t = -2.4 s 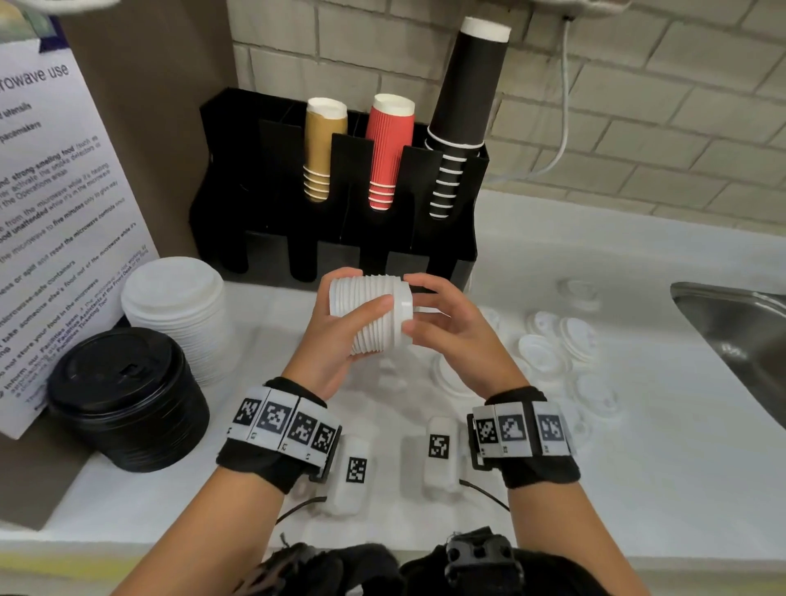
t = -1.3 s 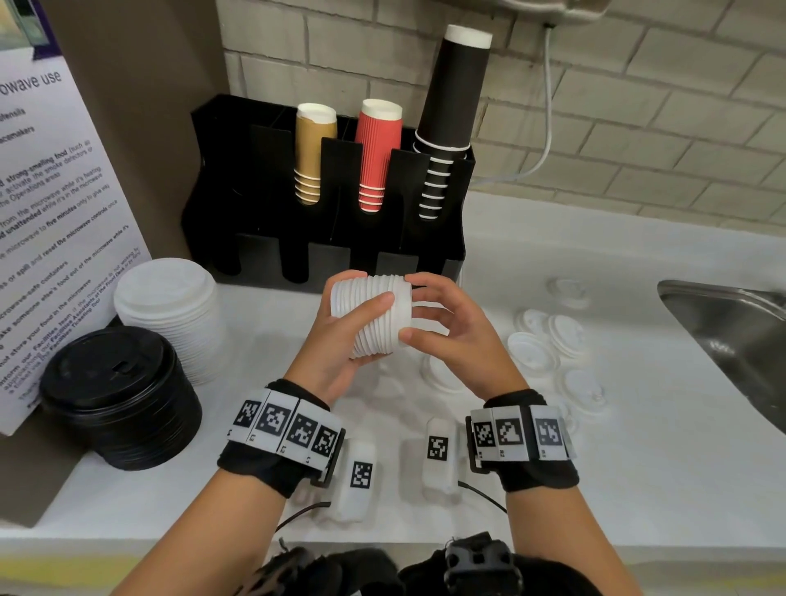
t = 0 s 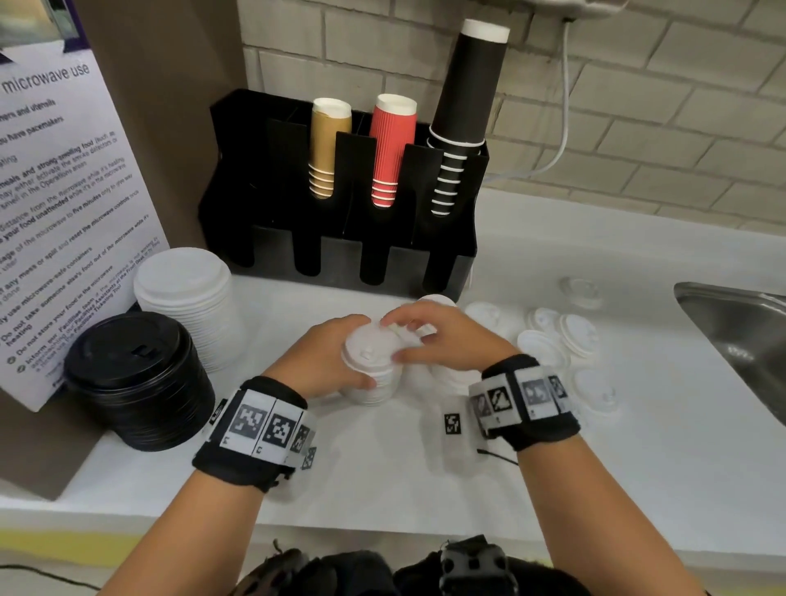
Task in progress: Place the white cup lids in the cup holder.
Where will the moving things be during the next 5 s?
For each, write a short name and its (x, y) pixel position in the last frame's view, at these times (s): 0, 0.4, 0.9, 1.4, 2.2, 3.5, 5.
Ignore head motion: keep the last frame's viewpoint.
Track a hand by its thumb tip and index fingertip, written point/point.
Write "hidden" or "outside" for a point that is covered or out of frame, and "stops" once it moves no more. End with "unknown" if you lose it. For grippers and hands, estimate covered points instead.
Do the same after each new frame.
small white cup lid: (436, 304) (426, 317) (392, 325) (375, 341) hidden hidden hidden
small white cup lid: hidden hidden hidden hidden (434, 311) (382, 335) hidden
left hand: (374, 384)/(375, 331) (375, 389)/(366, 328) (376, 385)/(359, 299) (380, 381)/(347, 272) (384, 379)/(375, 334) (383, 377)/(370, 324) (386, 378)/(362, 301)
right hand: (392, 358)/(382, 325) (433, 340)/(415, 301) (400, 338)/(387, 301) (374, 363)/(358, 318) (424, 314)/(417, 288) (378, 360)/(369, 308) (399, 335)/(392, 297)

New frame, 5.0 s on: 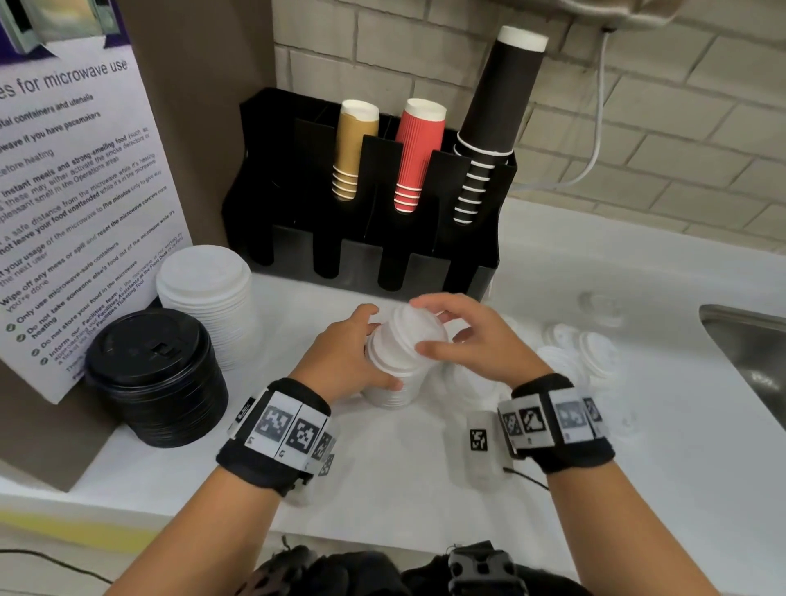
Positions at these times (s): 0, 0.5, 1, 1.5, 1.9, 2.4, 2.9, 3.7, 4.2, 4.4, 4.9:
stack of small white cup lids: (395, 369) (395, 368) (397, 366) (399, 366) (397, 368) (395, 368) (395, 369) (444, 361) (444, 362) stops
small white cup lid: (415, 333) (403, 345) hidden hidden hidden hidden hidden hidden hidden hidden hidden
small white cup lid: (470, 386) (470, 386) (470, 386) (469, 376) (429, 335) (405, 347) (399, 350) hidden hidden hidden hidden
small white cup lid: hidden hidden hidden hidden hidden hidden hidden (518, 384) (480, 334) (461, 341) (447, 336)
left hand: (402, 388)/(380, 308) (403, 388)/(387, 330) (406, 384)/(397, 334) (403, 387)/(391, 332) (404, 390)/(392, 328) (407, 390)/(375, 308) (406, 390)/(392, 332) (450, 386)/(444, 330) (452, 386)/(430, 295) (453, 384)/(422, 289) (450, 379)/(416, 290)
right hand: (418, 346)/(412, 306) (395, 367)/(388, 321) (407, 348)/(396, 318) (467, 405)/(454, 358) (430, 350)/(425, 306) (395, 365)/(386, 321) (390, 375)/(377, 328) (511, 410)/(505, 364) (479, 348)/(482, 311) (453, 357)/(452, 314) (435, 357)/(431, 311)

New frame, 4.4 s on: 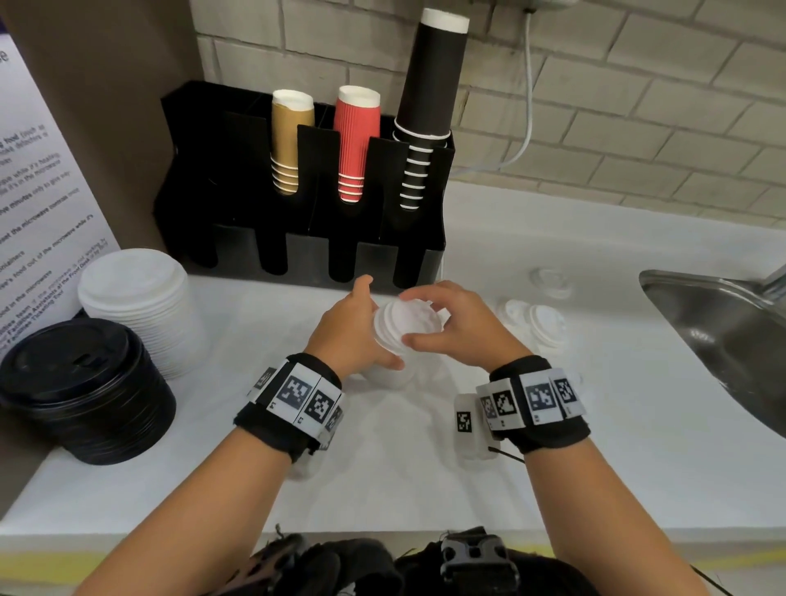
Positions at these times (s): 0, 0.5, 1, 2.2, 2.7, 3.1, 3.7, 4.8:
stack of small white cup lids: (394, 348) (390, 346) (392, 344) (396, 343) (394, 342) (395, 341) (416, 339) (415, 342)
small white cup lid: hidden hidden hidden hidden hidden hidden (523, 385) (425, 318)
left hand: (405, 366)/(369, 276) (402, 362)/(364, 278) (401, 363)/(393, 315) (404, 360)/(397, 314) (404, 358)/(364, 259) (406, 357)/(400, 311) (427, 355)/(418, 311) (428, 358)/(392, 267)
right hand: (403, 340)/(399, 298) (385, 342)/(379, 297) (384, 347)/(382, 309) (401, 327)/(399, 290) (387, 336)/(383, 295) (387, 340)/(384, 300) (501, 416)/(508, 367) (409, 333)/(411, 299)

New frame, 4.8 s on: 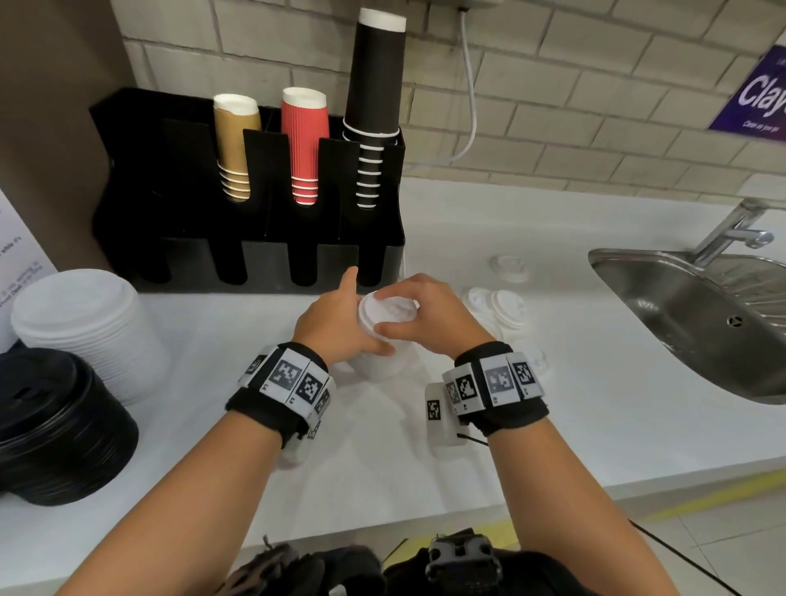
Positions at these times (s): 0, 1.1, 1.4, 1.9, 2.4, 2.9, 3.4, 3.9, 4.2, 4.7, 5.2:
small white cup lid: hidden (457, 308) (410, 279) (398, 312) (392, 310) (390, 312) hidden hidden hidden hidden hidden
small white cup lid: (526, 353) (526, 353) (526, 353) (526, 353) (526, 353) (526, 353) (509, 351) (412, 298) (392, 305) (382, 306) hidden
left hand: (397, 352)/(354, 266) (395, 348)/(389, 303) (395, 348)/(388, 304) (399, 350)/(390, 304) (397, 350)/(366, 264) (397, 349)/(390, 306) (397, 347)/(387, 303) (396, 347)/(387, 304) (395, 349)/(387, 304) (395, 349)/(384, 306) (401, 348)/(397, 300)
right hand: (376, 329)/(375, 296) (462, 314)/(464, 312) (442, 270)/(429, 259) (395, 347)/(388, 281) (387, 325)/(379, 291) (384, 337)/(376, 300) (504, 372)/(505, 339) (406, 314)/(405, 277) (384, 325)/(376, 286) (377, 328)/(366, 292) (451, 284)/(460, 272)

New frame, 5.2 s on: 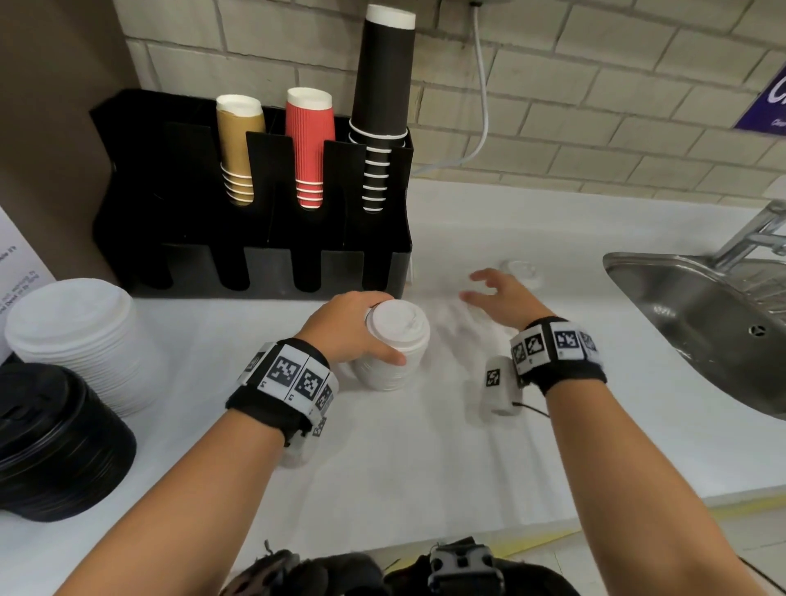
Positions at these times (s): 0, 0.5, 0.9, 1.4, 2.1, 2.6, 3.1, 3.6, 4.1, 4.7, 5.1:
small white cup lid: (515, 311) (513, 307) (411, 311) (399, 321) hidden hidden hidden hidden hidden hidden hidden
small white cup lid: (488, 309) (488, 309) (488, 309) (488, 309) (488, 313) (487, 316) (417, 300) (402, 318) (395, 318) hidden hidden
left hand: (406, 361)/(403, 311) (405, 362)/(401, 311) (407, 363)/(402, 314) (404, 362)/(360, 251) (408, 357)/(403, 309) (406, 356)/(399, 306) (408, 356)/(398, 303) (410, 355)/(393, 304) (410, 357)/(390, 311) (409, 352)/(403, 300) (405, 353)/(401, 299)
right hand: (460, 293)/(469, 280) (509, 303)/(516, 287) (410, 319)/(406, 285) (387, 338)/(383, 294) (404, 306)/(403, 287) (479, 317)/(476, 296) (418, 310)/(411, 276) (393, 336)/(383, 295) (390, 343)/(373, 298) (451, 264)/(456, 251) (503, 286)/(528, 274)

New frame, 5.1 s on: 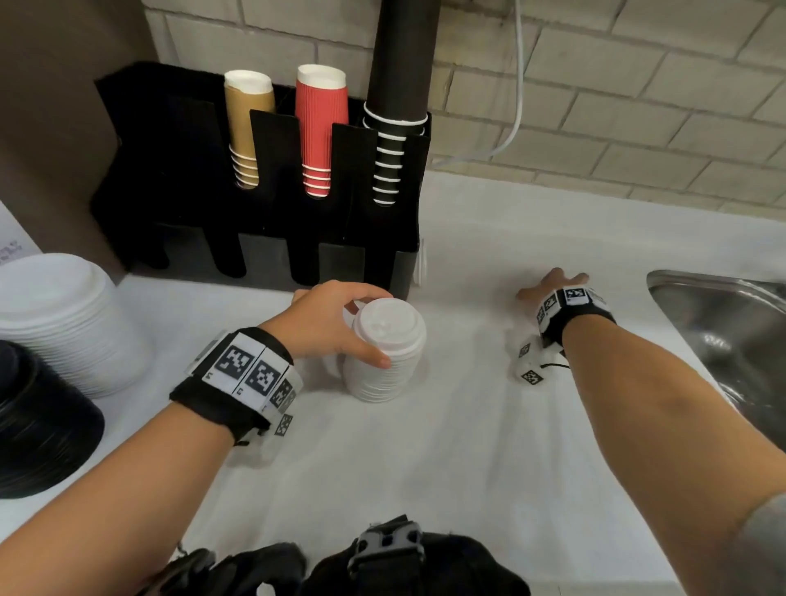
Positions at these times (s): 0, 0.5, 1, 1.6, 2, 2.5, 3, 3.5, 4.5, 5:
stack of small white cup lids: (384, 349) (384, 350) (379, 356) (378, 354) (382, 347) (381, 348) (382, 354) (379, 352) (415, 326) (413, 324)
small white cup lid: (549, 290) (496, 263) (381, 330) (375, 330) hidden hidden hidden hidden hidden hidden
small white cup lid: hidden hidden hidden hidden hidden (442, 224) (397, 316) (388, 321) hidden hidden
left hand: (391, 365)/(396, 303) (393, 371)/(397, 303) (393, 363)/(362, 266) (402, 368)/(399, 304) (396, 360)/(393, 299) (396, 363)/(391, 301) (396, 363)/(388, 297) (397, 366)/(359, 262) (394, 335)/(370, 279) (303, 331)/(290, 301)
right hand: (523, 297)/(553, 286) (483, 248)/(499, 242) (388, 337)/(382, 291) (378, 349)/(376, 300) (431, 257)/(444, 235) (473, 231)/(474, 190) (424, 307)/(400, 276) (385, 334)/(380, 291) (413, 318)/(411, 263) (406, 320)/(402, 262)

